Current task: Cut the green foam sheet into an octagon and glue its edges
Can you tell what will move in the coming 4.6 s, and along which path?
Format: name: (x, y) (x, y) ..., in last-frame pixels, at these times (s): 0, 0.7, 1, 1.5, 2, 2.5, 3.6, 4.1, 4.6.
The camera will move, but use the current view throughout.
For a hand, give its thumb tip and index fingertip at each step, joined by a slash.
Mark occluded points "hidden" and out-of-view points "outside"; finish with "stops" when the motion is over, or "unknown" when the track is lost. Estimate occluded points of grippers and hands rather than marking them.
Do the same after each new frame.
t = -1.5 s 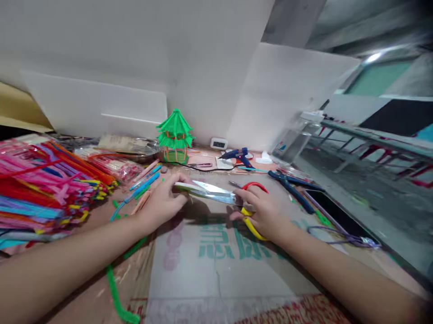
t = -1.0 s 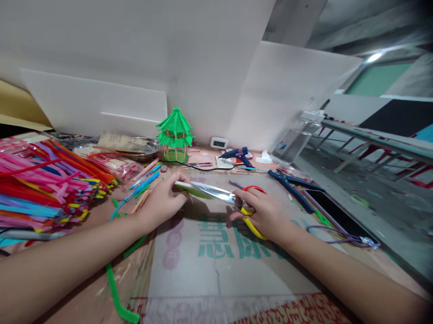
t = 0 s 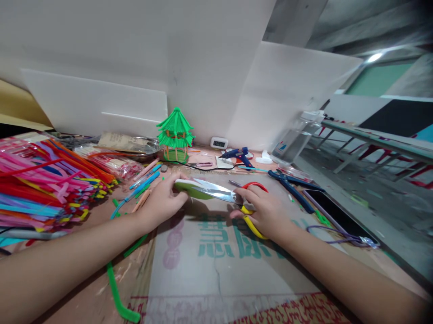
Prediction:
scissors with red and yellow handles: (239, 199) (248, 193) (243, 195) (242, 196) (243, 197) (244, 195) (239, 200) stops
left hand: (186, 193)/(189, 187) (187, 189)/(190, 175) (187, 191)/(192, 176) (186, 194)/(193, 181) (186, 193)/(193, 181) (185, 192)/(193, 183) (181, 190)/(188, 186) (181, 190)/(189, 186) unknown
right hand: (230, 214)/(234, 196) (234, 200)/(239, 187) (231, 206)/(237, 193) (231, 206)/(237, 195) (231, 208)/(236, 194) (231, 207)/(236, 192) (230, 214)/(233, 197) stops

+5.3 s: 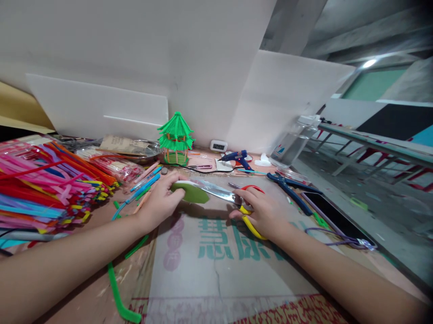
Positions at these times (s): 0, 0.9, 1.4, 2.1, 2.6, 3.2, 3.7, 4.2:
left hand: (181, 190)/(188, 188) (180, 190)/(188, 188) (180, 191)/(187, 188) (194, 189)/(193, 186) (196, 188)/(194, 184) (196, 186)/(194, 183) (197, 186)/(195, 182) (197, 189)/(195, 188)
right hand: (229, 215)/(232, 197) (229, 216)/(233, 200) (229, 212)/(235, 196) (229, 213)/(233, 195) (229, 213)/(234, 196) (231, 205)/(237, 194) stops

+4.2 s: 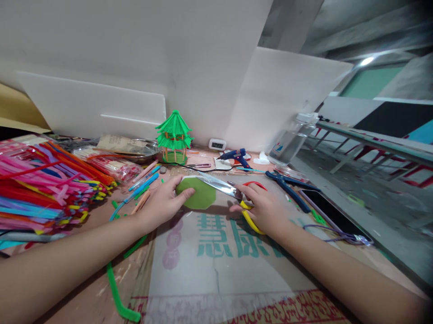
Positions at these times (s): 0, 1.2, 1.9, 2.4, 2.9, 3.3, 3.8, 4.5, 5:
left hand: (196, 188)/(194, 187) (195, 185)/(194, 182) (194, 185)/(192, 183) (191, 182)/(189, 176) (192, 185)/(192, 179) (192, 185)/(191, 179) (193, 184)/(191, 180) stops

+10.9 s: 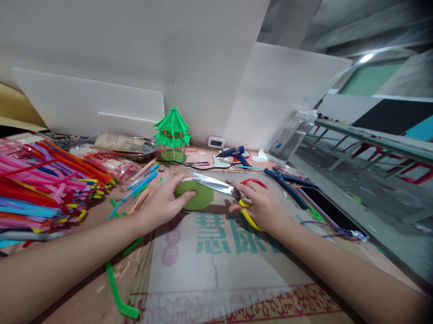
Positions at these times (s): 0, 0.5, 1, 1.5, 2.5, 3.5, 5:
green foam octagon: (194, 193) (192, 191) (191, 191) (192, 192) (191, 183) stops
left hand: (193, 190)/(195, 180) (196, 188)/(193, 179) (195, 187)/(194, 181) (197, 188)/(197, 184) (187, 179)/(186, 173) (188, 182)/(187, 179) (189, 181)/(189, 176)

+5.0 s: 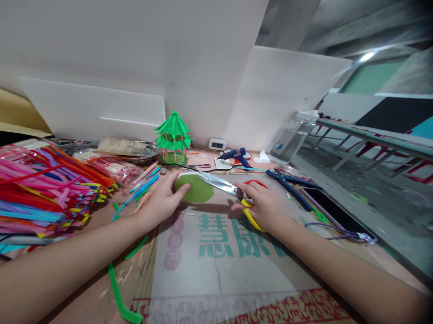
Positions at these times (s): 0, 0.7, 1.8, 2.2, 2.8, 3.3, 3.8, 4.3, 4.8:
green foam octagon: (194, 188) (195, 192) (177, 174) (177, 174) (179, 175) (181, 176) (200, 181) (197, 174) (197, 170)
scissors with red and yellow handles: (240, 194) (240, 195) (245, 194) (251, 186) (254, 188) (254, 188) (253, 185) (260, 176) (261, 179)
left hand: (191, 183)/(190, 179) (193, 188)/(193, 183) (175, 173)/(177, 166) (173, 173)/(176, 167) (176, 173)/(178, 169) (180, 174)/(180, 172) (195, 183)/(194, 176) (195, 177)/(193, 165) (192, 174)/(188, 164)
right hand: (232, 205)/(234, 187) (232, 207)/(234, 189) (239, 203)/(238, 190) (255, 192)/(249, 180) (199, 220)/(187, 205) (250, 181)/(247, 188) (258, 188)/(251, 181) (249, 184)/(250, 174) (243, 196)/(250, 178)

